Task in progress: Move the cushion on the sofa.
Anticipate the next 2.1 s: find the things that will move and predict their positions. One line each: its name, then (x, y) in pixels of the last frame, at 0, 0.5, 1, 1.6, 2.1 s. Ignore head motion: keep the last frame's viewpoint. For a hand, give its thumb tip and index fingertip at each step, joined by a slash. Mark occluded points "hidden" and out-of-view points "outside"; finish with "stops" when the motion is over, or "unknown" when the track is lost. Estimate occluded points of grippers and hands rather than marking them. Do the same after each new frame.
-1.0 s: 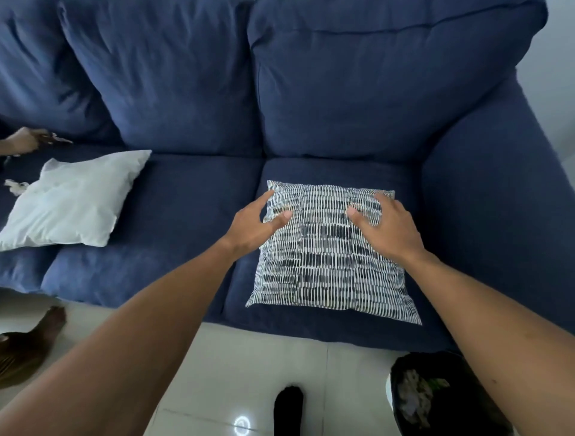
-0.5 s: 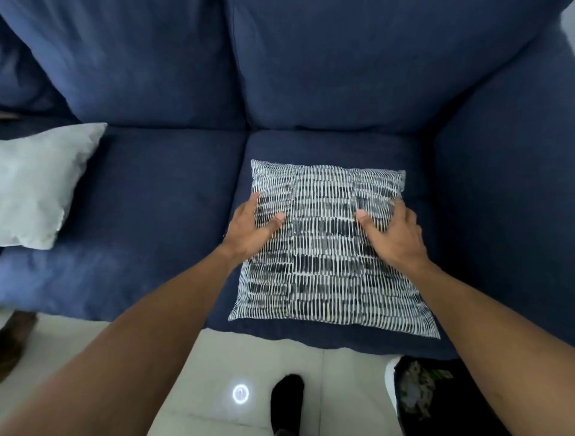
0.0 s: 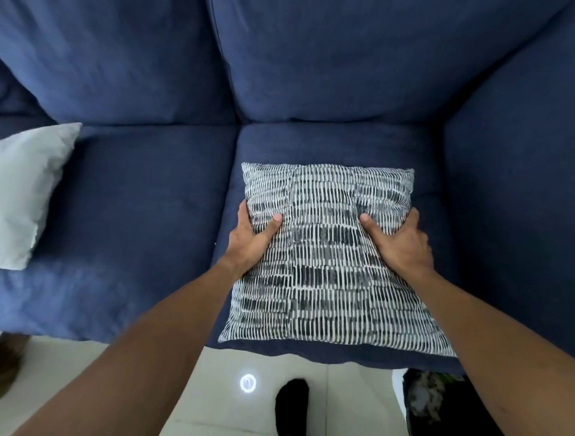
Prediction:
black and white patterned cushion: (329, 248) (332, 242) (348, 141) (363, 72) (365, 80)
left hand: (280, 213)/(247, 197) (278, 200)/(244, 182) (284, 102)/(236, 72) (306, 48)/(251, 15) (316, 69)/(264, 44)
right hand: (365, 215)/(416, 208) (368, 201)/(415, 192) (398, 112)/(460, 90) (408, 54)/(469, 34) (398, 79)/(450, 60)

